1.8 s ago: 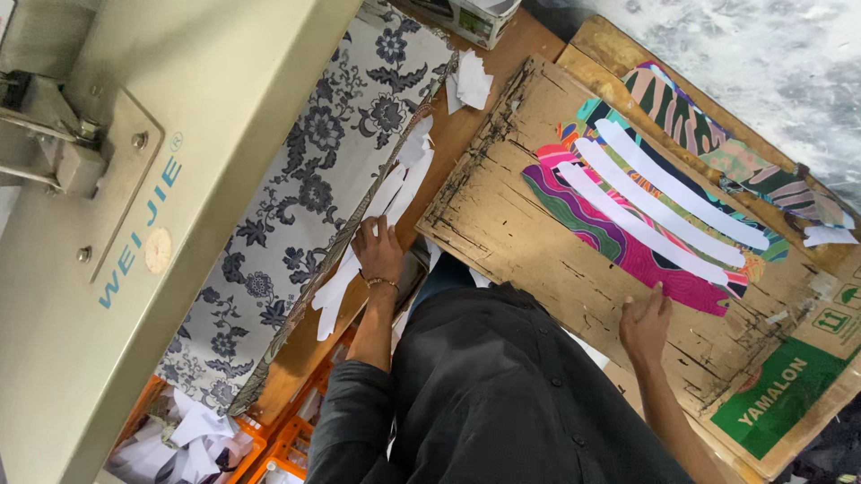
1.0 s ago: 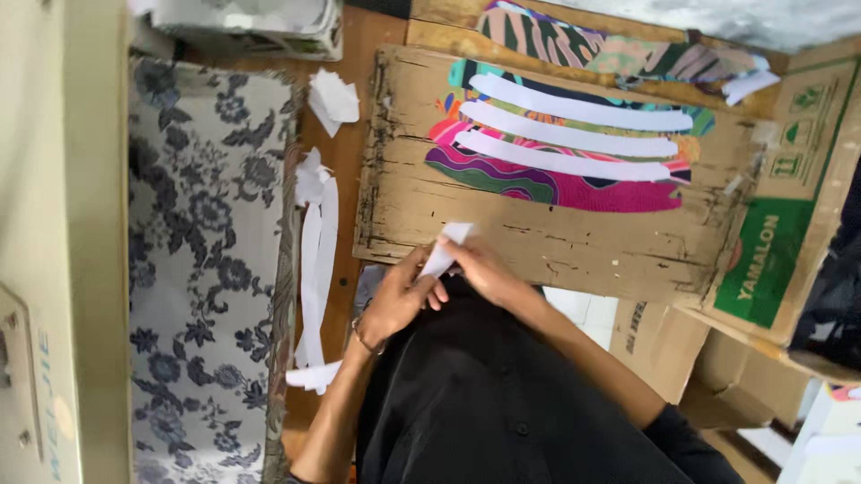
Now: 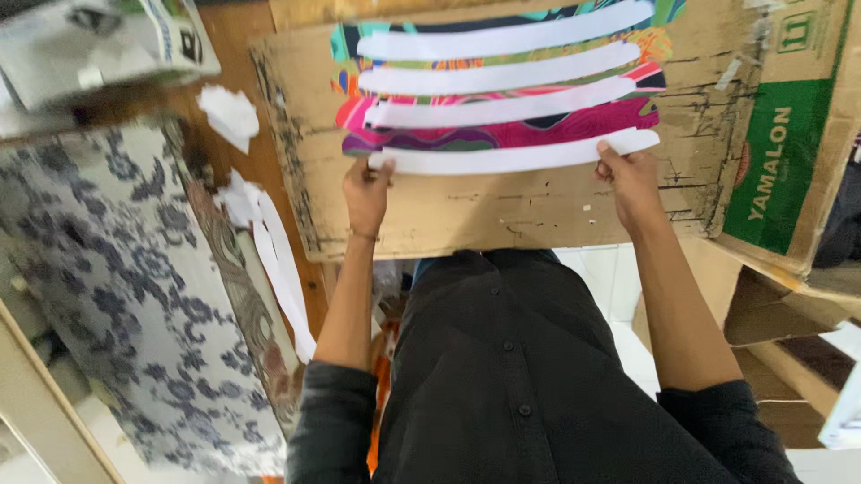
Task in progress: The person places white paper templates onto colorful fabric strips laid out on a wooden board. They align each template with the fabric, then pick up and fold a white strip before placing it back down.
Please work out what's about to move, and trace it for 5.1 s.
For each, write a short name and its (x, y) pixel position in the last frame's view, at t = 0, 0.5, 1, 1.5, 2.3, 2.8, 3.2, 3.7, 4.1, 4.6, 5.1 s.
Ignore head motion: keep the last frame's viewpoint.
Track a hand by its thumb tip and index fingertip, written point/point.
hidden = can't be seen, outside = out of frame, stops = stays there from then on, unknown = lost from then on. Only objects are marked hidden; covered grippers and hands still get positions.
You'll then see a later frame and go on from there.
white curved paper strip: (514, 160) (504, 139) (505, 137) (508, 137) (509, 136) (508, 143) (502, 135) stops
pink and green zebra-print fabric strip: outside outside outside outside outside outside outside outside outside (611, 26) (516, 191)
left hand: (391, 164)/(385, 166) (377, 137)/(371, 144) (380, 137)/(373, 141) (379, 138)/(375, 142) (378, 140)/(373, 144) (373, 135)/(361, 135) outside outside outside (526, 13)/(484, 1) (361, 189)/(354, 188)
right hand: (600, 147)/(600, 156) (601, 128)/(603, 134) (615, 122)/(616, 127) (627, 119)/(624, 123) (626, 114)/(628, 120) (623, 126)/(634, 129) (640, 151)/(653, 142) (656, 170)/(659, 172) (620, 116)/(607, 120) outside (645, 170)/(651, 164)

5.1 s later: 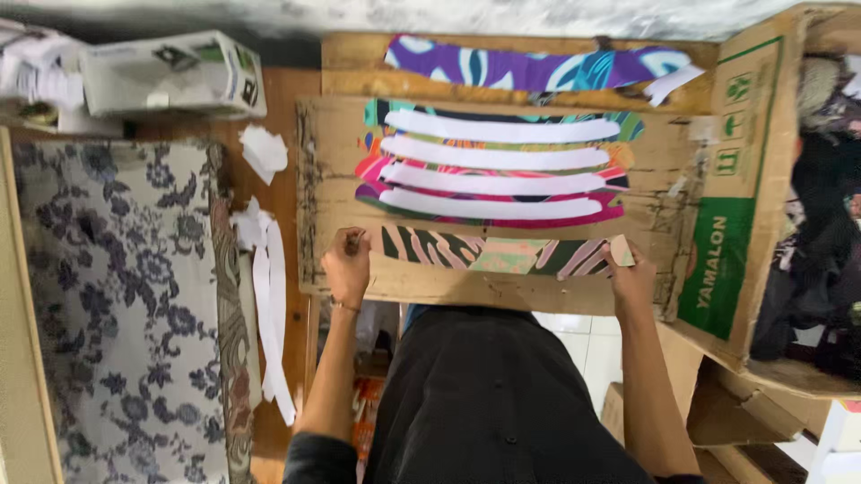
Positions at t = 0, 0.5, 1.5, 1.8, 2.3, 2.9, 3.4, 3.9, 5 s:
pink and green zebra-print fabric strip: (498, 254) (488, 238) (484, 236) (488, 237) stops
white curved paper strip: hidden hidden hidden hidden (275, 274) (274, 293) (306, 274) (487, 267) (494, 230)
left hand: (366, 234)/(360, 232) (353, 224)/(351, 220) (351, 220)/(345, 219) (346, 221)/(336, 224) (282, 292)/(267, 294) (282, 299)/(271, 302) (313, 286)/(312, 289) (446, 305)/(450, 308) (394, 220)/(389, 214)
right hand: (606, 247)/(611, 244) (597, 237)/(597, 228) (612, 233)/(614, 223) (624, 237)/(623, 223) (623, 259)/(624, 253) (594, 248)/(596, 243) (462, 278)/(460, 265) (512, 238)/(507, 248) (587, 228)/(587, 225)

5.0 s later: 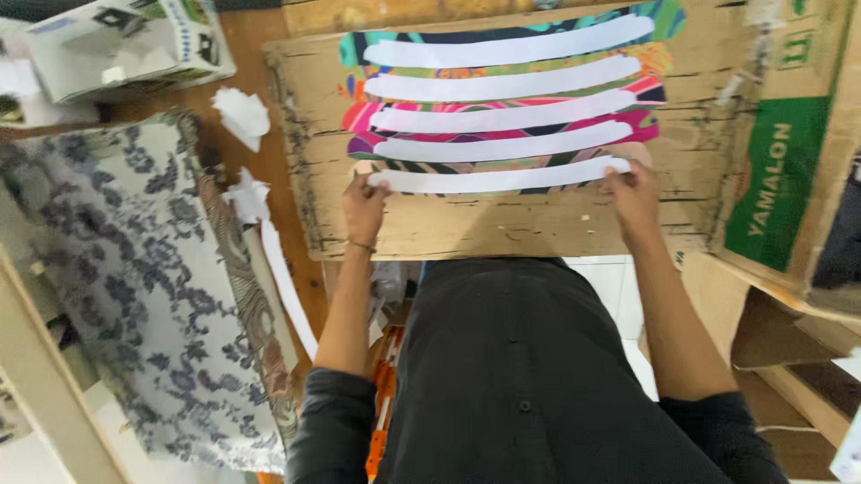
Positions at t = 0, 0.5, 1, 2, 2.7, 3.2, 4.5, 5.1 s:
white curved paper strip: (500, 180) (503, 178) (500, 179) (502, 179) (507, 183) (483, 178) stops
left hand: (387, 181)/(381, 175) (383, 177)/(375, 175) (385, 177)/(375, 177) (383, 177)/(372, 176) (380, 169)/(367, 168) outside outside outside
right hand: (608, 170)/(608, 165) (610, 165)/(609, 166) (614, 167)/(615, 170) (617, 164)/(621, 172) (624, 168)/(633, 167) (665, 207)/(676, 209) (408, 95)/(411, 86) (476, 109)/(478, 103)

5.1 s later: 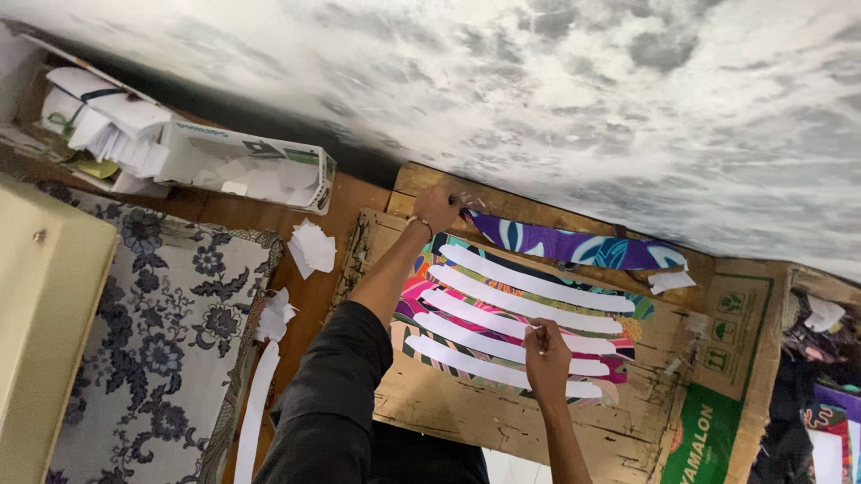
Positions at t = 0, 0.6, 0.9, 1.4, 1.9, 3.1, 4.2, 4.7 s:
purple patterned fabric strip: (568, 247) (563, 241) (569, 251) (799, 392) outside (500, 405) (512, 413) (490, 420)
left hand: (462, 200)/(458, 197) (465, 183)/(464, 181) (491, 183)/(490, 176) (818, 423)/(843, 400) outside (385, 355)/(376, 343) (387, 347)/(376, 338) (308, 389)/(291, 385)
right hand: (528, 330)/(528, 324) (529, 329)/(530, 324) (541, 335)/(541, 327) (762, 401)/(816, 388) outside (600, 408)/(600, 405) (608, 404)/(610, 404) (615, 411)/(619, 411)

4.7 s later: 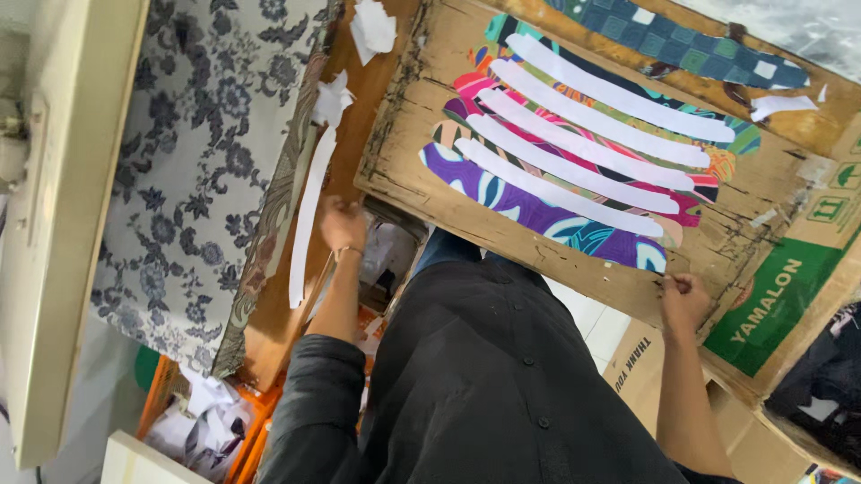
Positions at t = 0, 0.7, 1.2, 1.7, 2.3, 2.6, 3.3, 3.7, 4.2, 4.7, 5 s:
white curved paper strip: (307, 215) (332, 200) (330, 241) (340, 210) (329, 209) (344, 205) (359, 232) (373, 258) (398, 283) (407, 268) (403, 255)
left hand: (355, 205)/(340, 200) (328, 240)/(315, 228) (337, 246)/(321, 253) (342, 254)/(319, 255) (321, 215)/(358, 216) (346, 223)/(357, 213) (345, 255)/(358, 251) (360, 274)/(371, 269) (393, 284)/(400, 286) (398, 280)/(416, 262) (398, 260)/(398, 254)
right hand: (666, 271)/(671, 272) (600, 244)/(605, 244) (371, 216)/(368, 205) (341, 202)/(342, 156) (334, 253)/(321, 213) (341, 232)/(341, 209) (370, 251)/(360, 237) (385, 271)/(378, 262) (409, 284)/(411, 286) (426, 263)/(431, 271) (422, 246)/(430, 256)

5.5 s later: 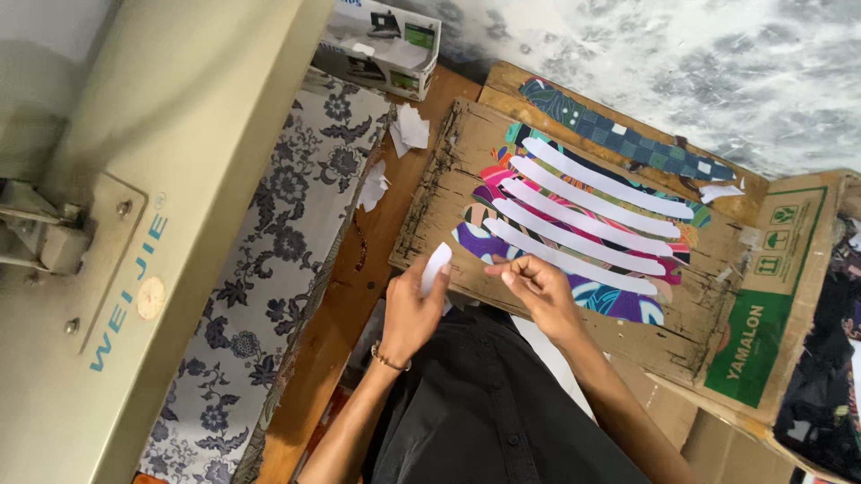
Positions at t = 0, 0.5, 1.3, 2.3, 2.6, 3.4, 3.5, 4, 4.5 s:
white curved paper strip: (435, 269) (391, 263) (375, 257) (444, 253) (451, 236) (456, 236) (454, 237) (434, 237) (409, 245)
left hand: (445, 269)/(440, 273) (398, 268)/(400, 275) (363, 228)/(368, 224) (441, 255)/(440, 262) (456, 253)/(458, 259) (468, 254)/(473, 245) (467, 254)/(472, 246) (458, 259)/(456, 256) (398, 242)/(402, 244)
right hand: (507, 277)/(509, 284) (446, 239)/(450, 243) (394, 298)/(384, 285) (452, 262)/(462, 237) (469, 266)/(476, 257) (476, 261)/(481, 257) (473, 262)/(478, 258) (465, 269)/(465, 273) (468, 183)/(481, 137)

